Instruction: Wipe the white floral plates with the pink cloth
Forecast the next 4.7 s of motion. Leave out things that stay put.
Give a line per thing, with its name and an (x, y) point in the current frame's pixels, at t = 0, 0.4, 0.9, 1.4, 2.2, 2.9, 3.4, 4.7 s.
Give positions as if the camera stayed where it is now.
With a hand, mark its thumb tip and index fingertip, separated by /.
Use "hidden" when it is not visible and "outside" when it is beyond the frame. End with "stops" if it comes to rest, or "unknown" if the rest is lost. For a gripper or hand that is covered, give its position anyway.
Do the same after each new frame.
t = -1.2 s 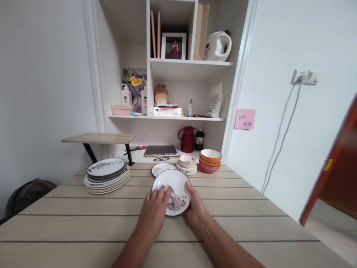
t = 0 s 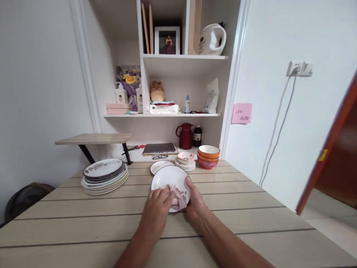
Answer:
white floral plate with dark rim: (171, 189) (162, 201) (174, 187) (170, 190) (163, 202) (173, 188) (173, 188) (158, 210)
pink cloth: (177, 197) (164, 188) (175, 197) (161, 187) (161, 188) (172, 196) (175, 204) (163, 187)
left hand: (168, 201)/(175, 193) (158, 193)/(162, 183) (166, 201)/(172, 193) (156, 195)/(159, 186) (158, 193)/(158, 182) (164, 201)/(171, 193) (166, 205)/(175, 196) (158, 193)/(160, 181)
right hand: (184, 178)/(173, 182) (174, 183)/(164, 187) (187, 178)/(177, 180) (182, 180)/(173, 182) (173, 184)/(164, 187) (185, 178)/(176, 181) (184, 179)/(176, 182) (170, 187)/(162, 190)

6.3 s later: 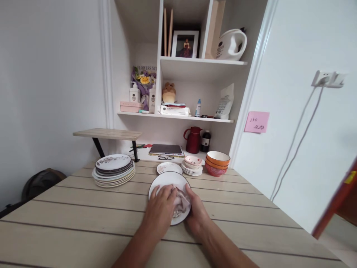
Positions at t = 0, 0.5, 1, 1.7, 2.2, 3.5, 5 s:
white floral plate with dark rim: (170, 198) (177, 194) (169, 204) (170, 202) (170, 198) (175, 193) (177, 191)
pink cloth: (180, 200) (174, 194) (168, 189) (164, 186) (182, 197) (166, 198) (181, 196)
left hand: (172, 203)/(178, 191) (166, 201)/(171, 190) (165, 195)/(167, 182) (161, 190)/(163, 180) (177, 209)/(186, 192) (187, 222)/(188, 192) (173, 202)/(177, 192)
right hand: (184, 185)/(174, 189) (189, 184)/(180, 186) (180, 188)/(171, 190) (181, 186)/(171, 190) (185, 183)/(175, 186) (187, 182)/(177, 186) (190, 183)/(179, 184)

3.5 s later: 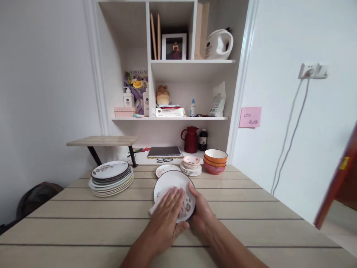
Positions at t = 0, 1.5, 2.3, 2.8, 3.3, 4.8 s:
white floral plate with dark rim: (175, 197) (177, 194) (169, 202) (179, 191) (175, 198) (176, 196)
pink cloth: (166, 203) (181, 199) (171, 184) (183, 197) (171, 194) (174, 200)
left hand: (188, 226)/(187, 195) (174, 206)/(177, 195) (165, 199)/(173, 187) (176, 209)/(184, 199) (170, 202)/(173, 198) (173, 206)/(177, 204)

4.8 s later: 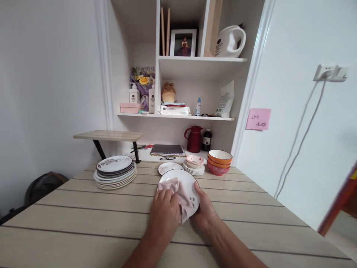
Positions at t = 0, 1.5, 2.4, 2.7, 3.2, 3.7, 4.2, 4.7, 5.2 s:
white floral plate with dark rim: (179, 194) (175, 195) (178, 196) (174, 196) (176, 196) (179, 195) (174, 201) (179, 194) (179, 195)
pink cloth: (177, 197) (183, 196) (170, 191) (180, 194) (184, 201) (173, 198) (173, 191) (182, 196) (166, 186)
left hand: (175, 202)/(179, 201) (183, 205)/(186, 193) (173, 196)/(174, 193) (179, 201)/(182, 190) (181, 204)/(186, 195) (175, 200)/(177, 195) (176, 201)/(180, 184) (181, 207)/(186, 191) (168, 199)/(171, 184)

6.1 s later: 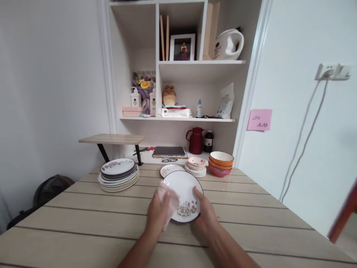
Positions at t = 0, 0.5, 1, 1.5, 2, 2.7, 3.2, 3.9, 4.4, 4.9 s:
white floral plate with dark rim: (182, 197) (182, 185) (186, 194) (178, 192) (176, 190) (181, 183) (181, 187) (176, 189) (172, 192) (182, 190)
pink cloth: (168, 201) (169, 198) (170, 195) (163, 196) (161, 194) (168, 195) (170, 196) (158, 184) (156, 186) (166, 188)
left hand: (169, 192)/(167, 194) (171, 189)/(170, 186) (172, 192)/(168, 184) (163, 187)/(157, 179) (165, 188)/(163, 182) (167, 201)/(167, 188) (170, 201)/(169, 191) (165, 187)/(164, 181) (163, 186)/(163, 185) (166, 195)/(159, 188)
right hand: (192, 188)/(185, 187) (188, 186)/(184, 182) (191, 183)/(191, 171) (182, 178)/(180, 177) (186, 182)/(178, 182) (184, 187)/(185, 170) (185, 188)/(182, 189) (182, 188)/(179, 184) (180, 188)/(172, 187) (192, 188)/(186, 186)

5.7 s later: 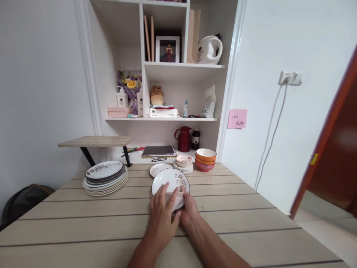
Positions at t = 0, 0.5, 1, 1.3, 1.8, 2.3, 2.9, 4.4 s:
white floral plate with dark rim: (171, 191) (168, 191) (162, 199) (168, 193) (166, 196) (167, 195) (162, 203) (159, 208)
pink cloth: (173, 200) (171, 202) (157, 197) (167, 189) (172, 198) (159, 188) (154, 186) (159, 185)
left hand: (172, 211)/(179, 191) (167, 205)/(170, 200) (155, 193)/(155, 191) (161, 200)/(168, 191) (166, 206)/(177, 196) (153, 201)/(159, 191) (149, 199)/(153, 188) (155, 196)/(160, 186)
right hand: (179, 186)/(171, 188) (177, 185)/(172, 186) (171, 189)/(166, 187) (177, 186)/(170, 185) (175, 186)/(169, 188) (178, 185)/(171, 185) (174, 185)/(165, 188) (172, 187)/(162, 191)

